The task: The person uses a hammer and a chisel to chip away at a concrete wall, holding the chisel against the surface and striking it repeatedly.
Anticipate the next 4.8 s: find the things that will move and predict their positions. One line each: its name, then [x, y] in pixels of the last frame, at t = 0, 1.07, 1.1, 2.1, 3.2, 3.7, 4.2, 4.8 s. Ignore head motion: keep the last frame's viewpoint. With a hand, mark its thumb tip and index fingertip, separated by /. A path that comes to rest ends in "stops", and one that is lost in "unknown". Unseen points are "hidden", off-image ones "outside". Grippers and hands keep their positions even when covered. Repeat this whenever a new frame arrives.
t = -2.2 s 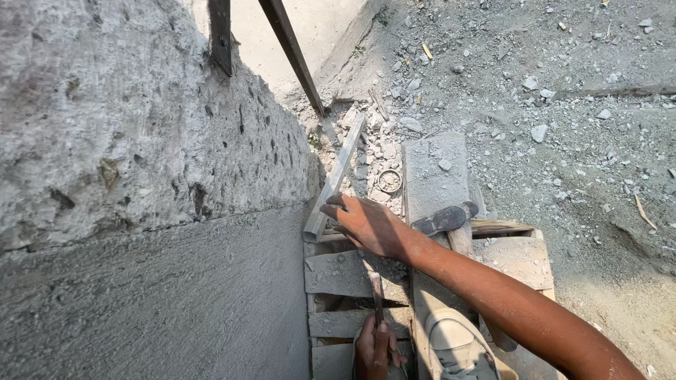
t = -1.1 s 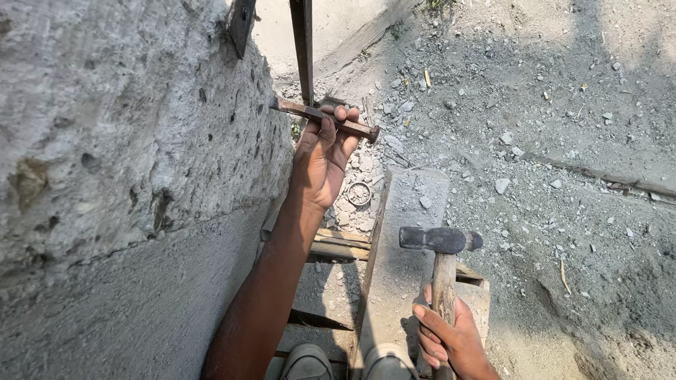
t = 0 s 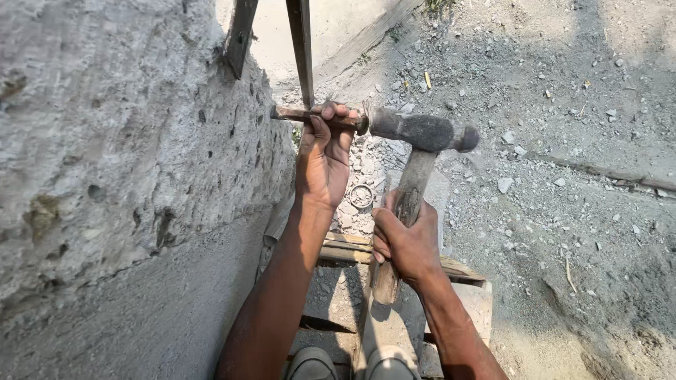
ball-peen hammer with wooden handle: [416, 174] [509, 206] [525, 217] [424, 178] [585, 262] [518, 239] [484, 251] [417, 172]
right hand: [376, 215]/[388, 218] [431, 228]/[444, 231] [445, 231]/[459, 233] [388, 206]/[398, 220] [505, 225]/[510, 250] [412, 203]/[415, 221] [426, 280]/[437, 287] [380, 208]/[392, 212]

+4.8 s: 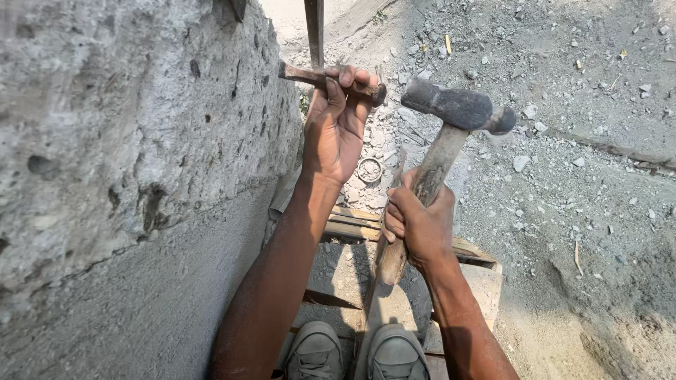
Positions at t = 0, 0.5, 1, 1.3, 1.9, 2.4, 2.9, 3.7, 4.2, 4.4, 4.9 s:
ball-peen hammer with wooden handle: [440, 156] [465, 181] [475, 190] [627, 242] [619, 253] [462, 221] [634, 312] [409, 221] [622, 279] [615, 336] outside
rusty steel chisel: [333, 82] [311, 79] [330, 88] [338, 90] [332, 92] [354, 99] [344, 79] [324, 103] [345, 103] [345, 101] [339, 102]
left hand: [332, 84]/[337, 79] [296, 78]/[313, 77] [326, 86]/[332, 83] [338, 91]/[345, 82] [327, 92]/[334, 88] [353, 101]/[364, 99] [345, 83]/[355, 80] [321, 96]/[332, 91] [346, 105]/[356, 99] [347, 104]/[356, 98] [339, 101]/[347, 98]
right hand: [396, 194]/[409, 199] [410, 212]/[420, 220] [418, 222]/[429, 232] [503, 251]/[523, 259] [461, 222]/[474, 228] [418, 259]/[428, 260] [612, 265]/[596, 305] [380, 249]/[389, 238] [520, 296]/[542, 305] [583, 300]/[573, 341] [570, 255]/[575, 280]

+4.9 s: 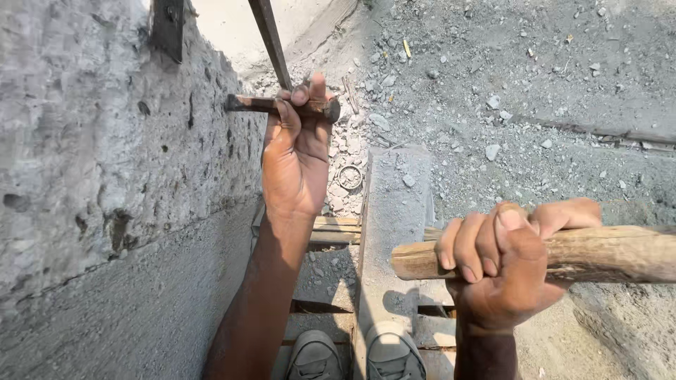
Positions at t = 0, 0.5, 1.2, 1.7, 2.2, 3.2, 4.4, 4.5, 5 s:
ball-peen hammer with wooden handle: [613, 253] [429, 225] [509, 237] [550, 327] [403, 203] [441, 259] [425, 271] [425, 269] [430, 261]
rusty steel chisel: [282, 107] [246, 113] [269, 114] [266, 114] [259, 117] [316, 249] [313, 317] [316, 319] [323, 322]
left hand: [282, 105]/[289, 101] [243, 110]/[255, 108] [254, 109]/[271, 107] [257, 114]/[273, 110] [247, 115]/[265, 111] [313, 255]/[328, 257] [318, 327]/[322, 337] [320, 329]/[324, 339] [330, 330]/[332, 342]
right hand: [511, 216]/[520, 240] [377, 262]/[397, 275] [440, 276]/[460, 280] [552, 255]/[565, 278] [365, 252]/[374, 253] [419, 300]/[425, 298] [409, 284]/[441, 256] [413, 279]/[439, 252] [419, 272]/[443, 244]

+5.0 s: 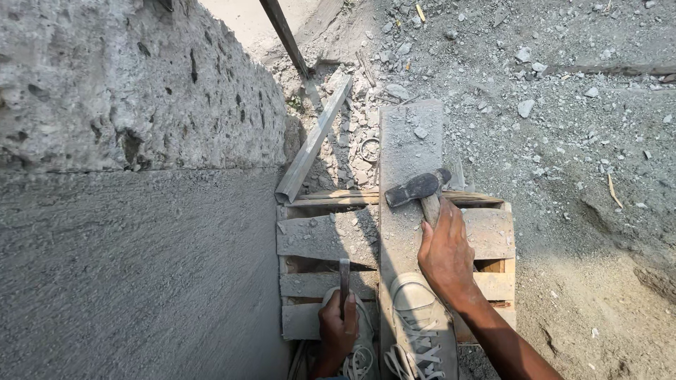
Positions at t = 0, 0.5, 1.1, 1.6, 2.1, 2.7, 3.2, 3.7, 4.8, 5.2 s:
ball-peen hammer with wooden handle: [434, 214] [442, 194] [436, 179] [452, 180] [464, 194] [458, 201] [439, 143] [368, 129] [444, 106] [553, 120]
rusty steel chisel: [344, 288] [347, 283] [353, 284] [350, 289] [340, 253] [321, 124] [300, 84] [294, 79] [304, 86] [293, 71]
left hand: [352, 294]/[355, 306] [350, 294]/[353, 301] [355, 294]/[356, 304] [348, 293]/[357, 310] [337, 270]/[343, 289] [324, 130]/[333, 131] [302, 84]/[307, 82] [290, 80]/[300, 74] [301, 86]/[307, 83] [289, 73]/[297, 68]
right hand: [425, 225]/[445, 198] [442, 207]/[443, 176] [464, 187]/[440, 183] [473, 201]/[473, 193] [507, 212]/[488, 205] [484, 224]/[495, 213] [416, 178]/[419, 165] [349, 148]/[356, 142] [402, 139]/[409, 139] [496, 118]/[511, 119]

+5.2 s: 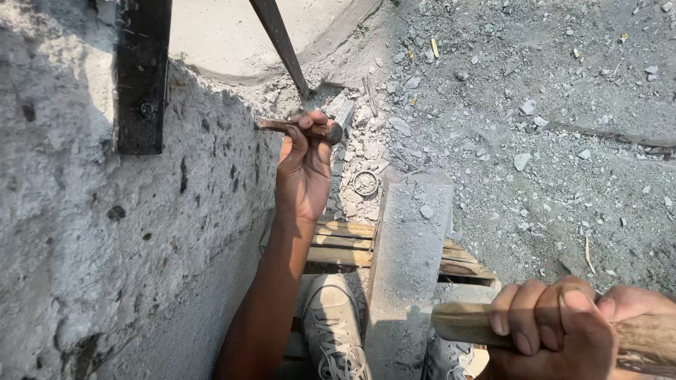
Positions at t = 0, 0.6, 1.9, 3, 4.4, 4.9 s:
ball-peen hammer with wooden handle: [634, 338] [574, 241] [376, 229] [603, 231] [624, 257] [444, 228]
rusty steel chisel: [299, 129] [314, 145] [311, 150] [301, 132] stops
left hand: [294, 131]/[305, 124] [310, 151]/[319, 144] [302, 149]/[319, 141] [297, 134]/[310, 129] [298, 138]/[310, 134] [299, 136]/[312, 127]
right hand: [552, 288]/[573, 299] [471, 254]/[489, 253] [353, 262]/[361, 252] [504, 253]/[516, 256] [518, 272]/[533, 270] [379, 219]/[384, 228]

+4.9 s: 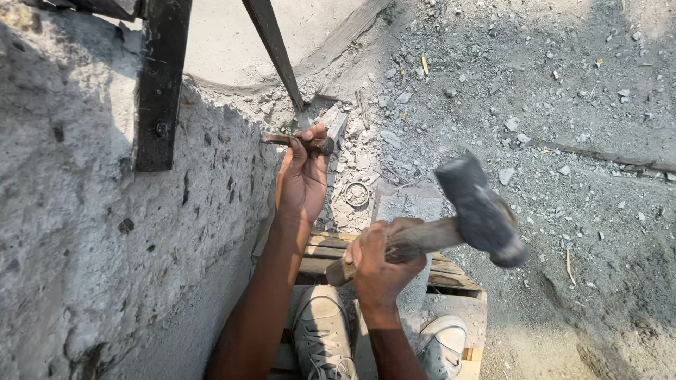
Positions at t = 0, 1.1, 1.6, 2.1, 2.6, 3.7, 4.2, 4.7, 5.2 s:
ball-peen hammer with wooden handle: [435, 235] [589, 259] [464, 217] [560, 350] [379, 232] [386, 220] [385, 204] [572, 336] [472, 218]
rusty steel chisel: [298, 142] [286, 131] [311, 151] [295, 140] [311, 170] [293, 145] [294, 139] [290, 133] [293, 141]
left hand: [294, 143]/[306, 134] [281, 134]/[291, 128] [305, 148]/[317, 139] [297, 141]/[307, 134] [310, 170]/[324, 158] [292, 139]/[301, 130] [294, 140]/[302, 134] [291, 134]/[298, 129] [290, 140]/[300, 135]
right hand: [372, 227]/[377, 235] [484, 250]/[496, 262] [410, 250]/[418, 254] [594, 304]/[611, 307] [356, 261]/[363, 256] [357, 245]/[362, 246] [362, 229]/[370, 227] [618, 287]/[620, 320] [416, 245]/[424, 246]

